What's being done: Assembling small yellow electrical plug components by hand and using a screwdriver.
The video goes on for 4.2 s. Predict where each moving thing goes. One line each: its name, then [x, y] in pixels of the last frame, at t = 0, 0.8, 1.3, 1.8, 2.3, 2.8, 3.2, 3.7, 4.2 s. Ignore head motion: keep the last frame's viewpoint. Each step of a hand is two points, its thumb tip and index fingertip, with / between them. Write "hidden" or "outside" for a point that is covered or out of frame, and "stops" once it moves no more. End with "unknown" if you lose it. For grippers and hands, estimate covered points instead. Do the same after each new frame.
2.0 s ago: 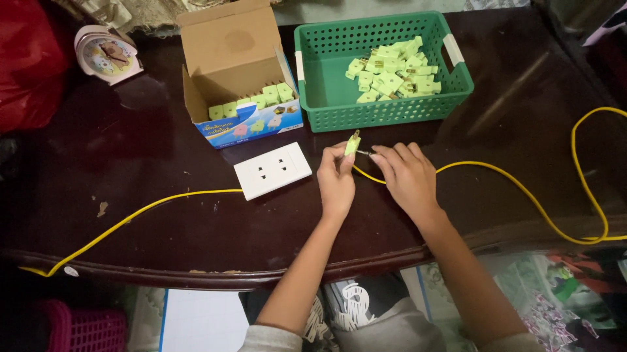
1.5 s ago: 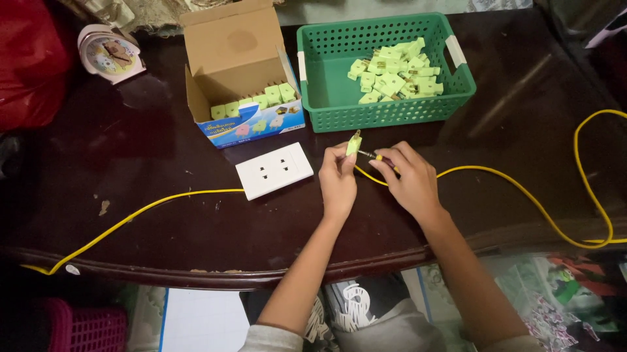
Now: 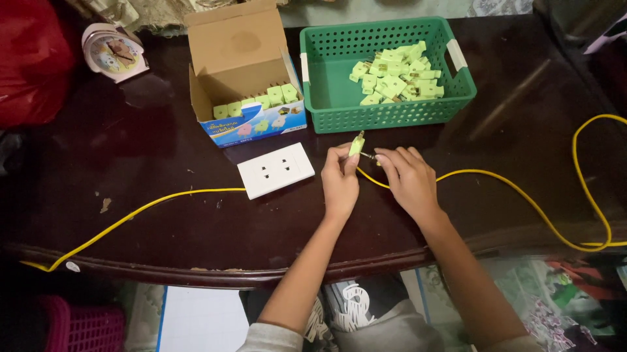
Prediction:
right hand: [379, 158]/[377, 153] [369, 169]/[382, 152] [378, 158]/[377, 155] [379, 158]/[379, 157] [375, 168]/[385, 160] [375, 166]/[381, 156] stops

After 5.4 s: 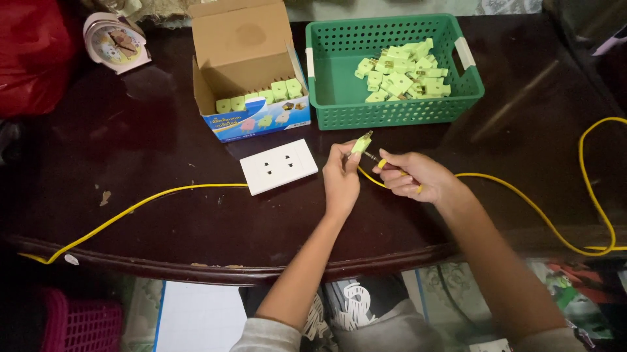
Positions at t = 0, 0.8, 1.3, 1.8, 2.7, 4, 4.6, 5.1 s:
yellow-green plug with yellow cord: [362, 144] [353, 144] [345, 151] [301, 153] stops
maroon and yellow screwdriver: [389, 167] [402, 138] stops
left hand: [355, 150]/[356, 147] [368, 149]/[349, 134] [345, 166]/[320, 134] [305, 185]/[262, 146] [306, 184]/[265, 147] [304, 185]/[265, 146] stops
right hand: [378, 149]/[389, 170] [381, 153]/[384, 159] [359, 142]/[348, 141] [296, 153]/[299, 144] [295, 166]/[304, 157] [296, 163]/[300, 147] [296, 166]/[304, 155] [294, 167]/[302, 155]

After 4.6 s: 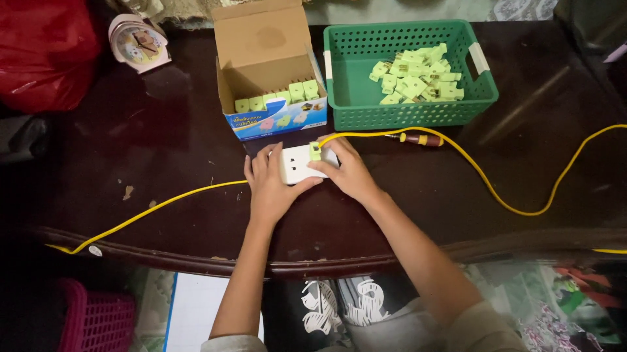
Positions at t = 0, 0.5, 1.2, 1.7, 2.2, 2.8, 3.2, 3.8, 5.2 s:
yellow-green plug with yellow cord: [315, 152] [315, 152] [315, 152] [315, 152] [329, 138] [361, 142] [387, 142] [387, 157] [385, 159]
maroon and yellow screwdriver: [415, 139] [415, 139] [415, 139] [415, 139] [415, 139] [415, 139] [417, 137] [449, 142] [400, 138]
left hand: [321, 183]/[281, 144] [321, 182]/[279, 141] [320, 182]/[277, 141] [319, 181]/[277, 141] [319, 180]/[277, 141] [368, 169]/[353, 136] [390, 155]/[382, 136] [385, 165]/[383, 148] [385, 166]/[379, 153]
right hand: [312, 164]/[320, 154] [311, 164]/[318, 153] [311, 166]/[314, 149] [310, 164]/[317, 151] [323, 145]/[329, 136] [356, 146]/[360, 139] [413, 139]/[411, 135] [442, 130]/[444, 124] [408, 129]/[407, 106]

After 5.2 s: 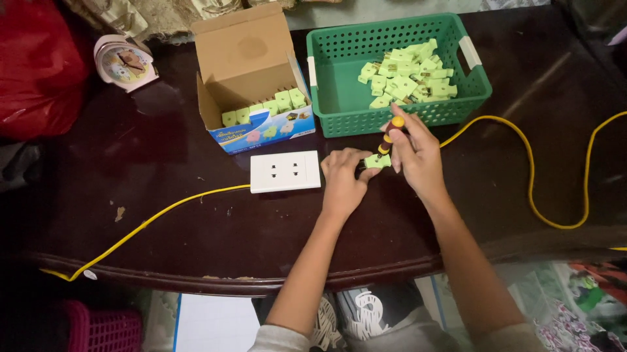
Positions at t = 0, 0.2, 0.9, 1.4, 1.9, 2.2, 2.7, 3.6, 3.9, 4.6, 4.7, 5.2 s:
right hand: [396, 130]/[393, 106] [397, 129]/[389, 116] [397, 127]/[397, 122] [405, 124]/[393, 105] [401, 125]/[395, 125] [415, 119]/[393, 109] [404, 122]/[400, 122] [407, 120]/[396, 126] [418, 116]/[391, 111] [404, 122]/[388, 117] [408, 120]/[391, 110] [398, 126]/[399, 125]

